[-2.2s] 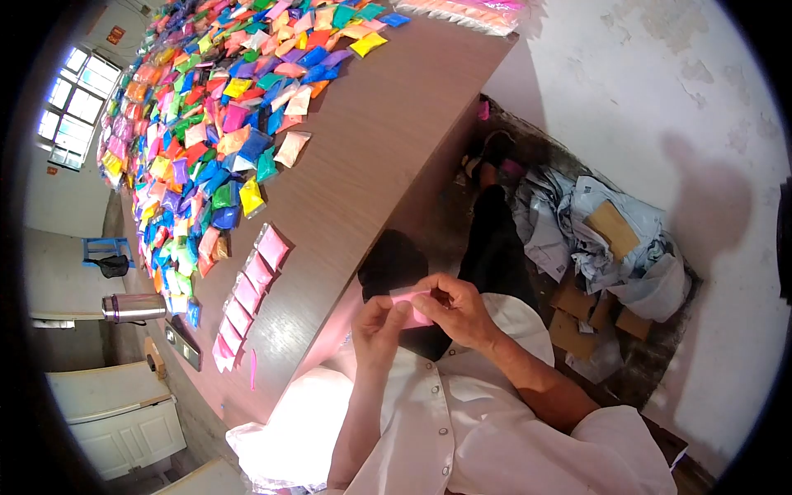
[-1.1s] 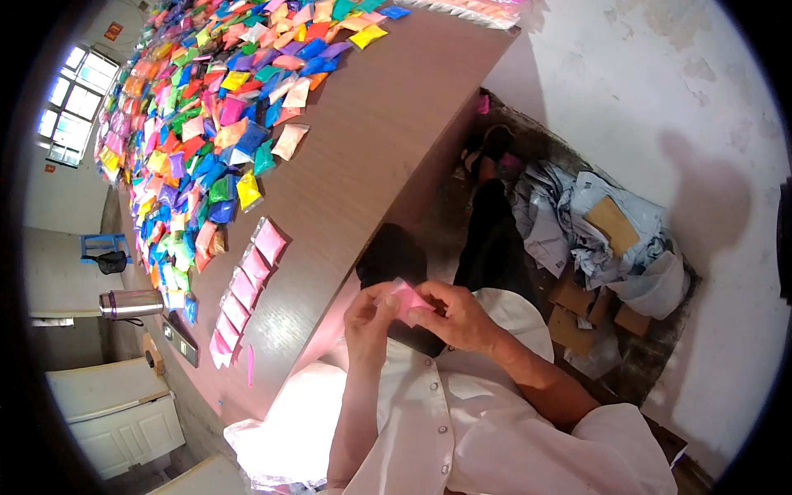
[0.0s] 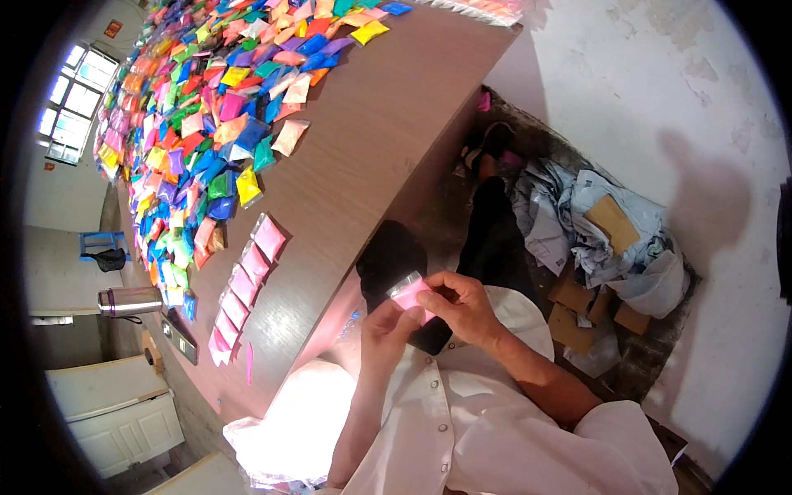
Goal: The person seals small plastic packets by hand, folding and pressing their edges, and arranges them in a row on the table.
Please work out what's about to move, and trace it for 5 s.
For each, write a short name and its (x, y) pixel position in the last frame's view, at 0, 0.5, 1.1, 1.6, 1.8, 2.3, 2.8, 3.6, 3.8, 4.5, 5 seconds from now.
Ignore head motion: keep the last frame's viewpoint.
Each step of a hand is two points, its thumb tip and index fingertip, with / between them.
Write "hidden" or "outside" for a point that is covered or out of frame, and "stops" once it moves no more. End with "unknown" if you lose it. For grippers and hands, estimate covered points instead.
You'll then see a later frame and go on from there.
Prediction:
pink clay packet: (412, 297) (421, 303) (421, 310) (422, 316) (413, 315) (395, 339) (392, 340) (400, 341) (399, 341) (359, 364) (330, 321)
left hand: (414, 307)/(417, 304) (415, 309)/(414, 313) (403, 306)/(404, 304) (397, 308)/(399, 307) (407, 317)/(406, 313) (393, 341)/(393, 336) (391, 338)/(389, 331) (394, 345)/(391, 346) (390, 349)/(388, 351) (365, 369)/(359, 360) (315, 316)/(317, 314)
right hand: (422, 296)/(419, 291) (426, 293)/(422, 290) (420, 305)/(419, 299) (415, 327)/(418, 311) (418, 329)/(419, 314) (403, 352)/(402, 335) (404, 349)/(400, 329) (414, 348)/(408, 337) (419, 342)/(411, 332) (376, 372)/(371, 354) (316, 302)/(319, 299)

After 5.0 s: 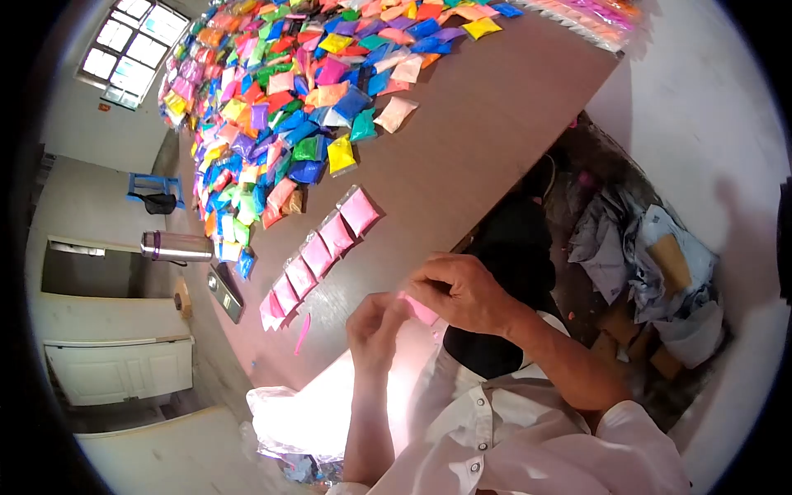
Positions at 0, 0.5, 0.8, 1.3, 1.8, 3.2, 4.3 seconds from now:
pink clay packet: (420, 308) (369, 275) (370, 273) (371, 271) (371, 271) (379, 274) (370, 274)
left hand: (402, 301)/(403, 299) (371, 283)/(375, 278) (378, 284)/(377, 273) (381, 285)/(380, 271) (386, 281)/(382, 268) (376, 277)/(381, 272) (385, 280)/(381, 270)
right hand: (414, 287)/(416, 284) (377, 271)/(374, 261) (376, 272)/(376, 261) (376, 272)/(372, 263) (377, 271)/(373, 262) (380, 265)/(382, 260) (377, 272)/(380, 263)

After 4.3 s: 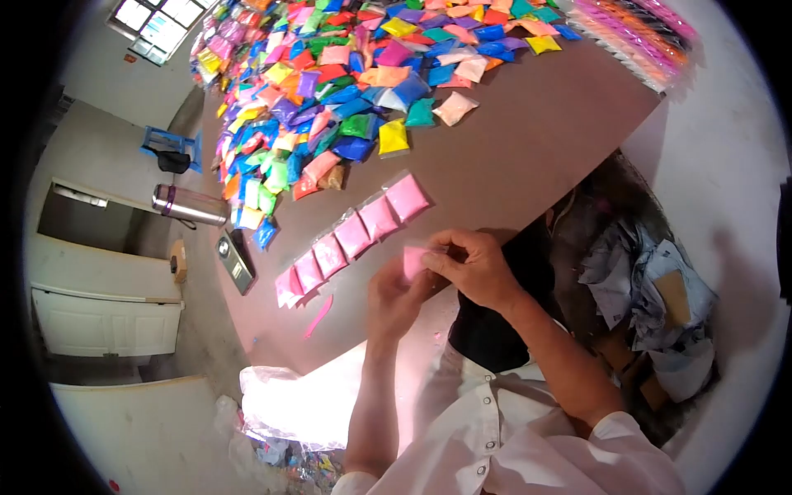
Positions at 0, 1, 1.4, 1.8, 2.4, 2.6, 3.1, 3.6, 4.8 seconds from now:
pink clay packet: (416, 261) (413, 288) (416, 287) (415, 282) (410, 274) (415, 276) (420, 279) (416, 277) (415, 265)
left hand: (430, 270)/(424, 260) (409, 285)/(411, 279) (401, 277)/(405, 276) (394, 273)/(398, 273) (393, 273)/(395, 273) (397, 274)/(398, 272) (398, 277)/(400, 275) (402, 282)/(401, 276) (406, 277)/(406, 274)
right hand: (428, 260)/(430, 252) (419, 277)/(420, 271) (423, 280)/(424, 271) (424, 279)/(425, 266) (422, 280)/(429, 272) (423, 281)/(431, 274) (421, 285)/(428, 276) (425, 284)/(425, 274) (427, 274)/(429, 261)

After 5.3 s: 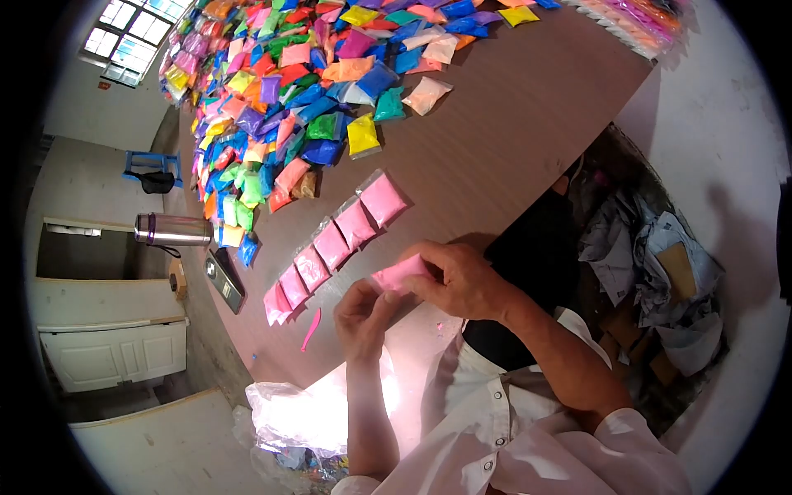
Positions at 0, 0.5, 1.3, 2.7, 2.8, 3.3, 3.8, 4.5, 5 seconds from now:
pink clay packet: (401, 273) (401, 279) (395, 281) (388, 287) (389, 287) (398, 298) (417, 319) (443, 327) (436, 331)
left hand: (387, 289)/(385, 284) (386, 289)/(385, 282) (382, 287)/(384, 283) (377, 284)/(381, 282) (379, 282)/(380, 278) (383, 295)/(379, 283) (413, 318)/(407, 308) (437, 324)/(433, 316) (421, 314)/(422, 309)
right hand: (410, 284)/(408, 267) (405, 287)/(407, 274) (406, 294)/(407, 274) (401, 298)/(400, 278) (403, 299)/(402, 276) (412, 312)/(413, 290) (442, 330)/(436, 319) (456, 334)/(451, 323) (453, 324)/(453, 318)

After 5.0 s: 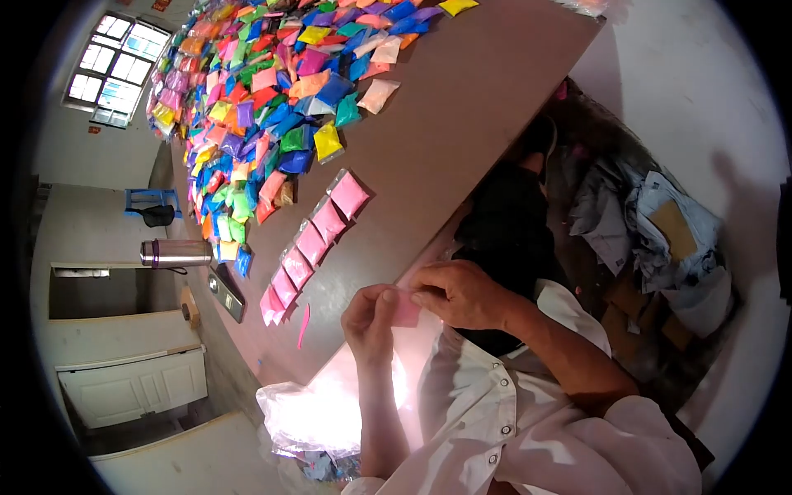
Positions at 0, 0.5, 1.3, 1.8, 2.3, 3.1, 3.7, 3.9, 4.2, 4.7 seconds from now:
pink clay packet: (405, 307) (385, 293) (381, 252) (383, 252) stops
pink plastic sculpting knife: (303, 325) (303, 325) (342, 292) (362, 301) (359, 295) (373, 270) (391, 272) (390, 269) (387, 265) (381, 257)
left hand: (388, 292)/(391, 288) (374, 294)/(373, 289) (342, 315)/(339, 310) (366, 319)/(356, 313) (360, 314)/(355, 304) (367, 285)/(362, 274) (389, 281)/(386, 281) (377, 278)/(376, 282) (383, 279)/(383, 283) (383, 265)/(384, 267)
right hand: (418, 297)/(418, 292) (396, 279)/(400, 276) (405, 253)/(396, 246) (404, 264)/(401, 255) (410, 273)/(403, 260) (414, 270)/(404, 258) (413, 273)/(408, 266) (414, 274)/(410, 266) stops

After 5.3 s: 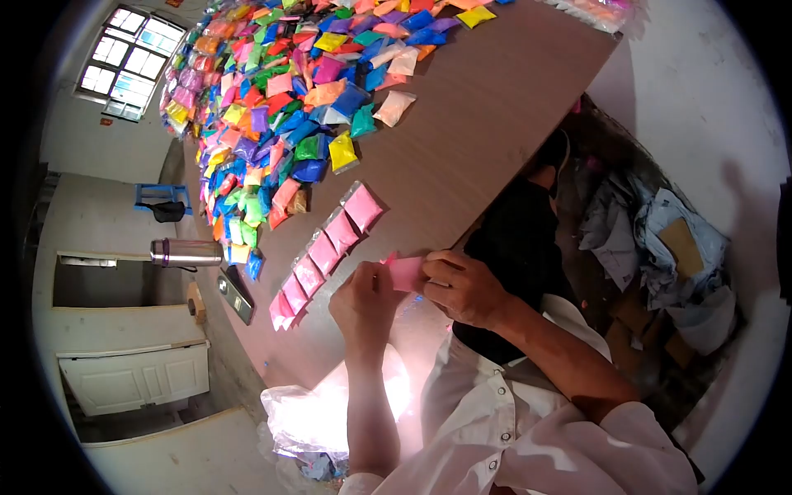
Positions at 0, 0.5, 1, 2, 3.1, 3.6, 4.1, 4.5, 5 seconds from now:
pink plastic sculpting knife: (386, 262) (382, 261) (382, 287) (395, 271) (405, 290) (380, 275) (398, 261) (394, 260) (396, 281)
left hand: (381, 267)/(380, 273) (377, 271)/(375, 277) (375, 299)/(375, 302) (400, 282)/(400, 286) (396, 296)/(396, 299) (379, 284)/(380, 285) (400, 273)/(399, 276) (390, 268)/(388, 275) (381, 288)/(380, 291)
right hand: (427, 293)/(426, 288) (427, 293)/(426, 287) (421, 292)/(419, 286) (433, 270)/(441, 260) (434, 275)/(429, 267) (431, 277)/(437, 270) (430, 279)/(438, 269) (431, 278)/(436, 268) (431, 277)/(423, 270)

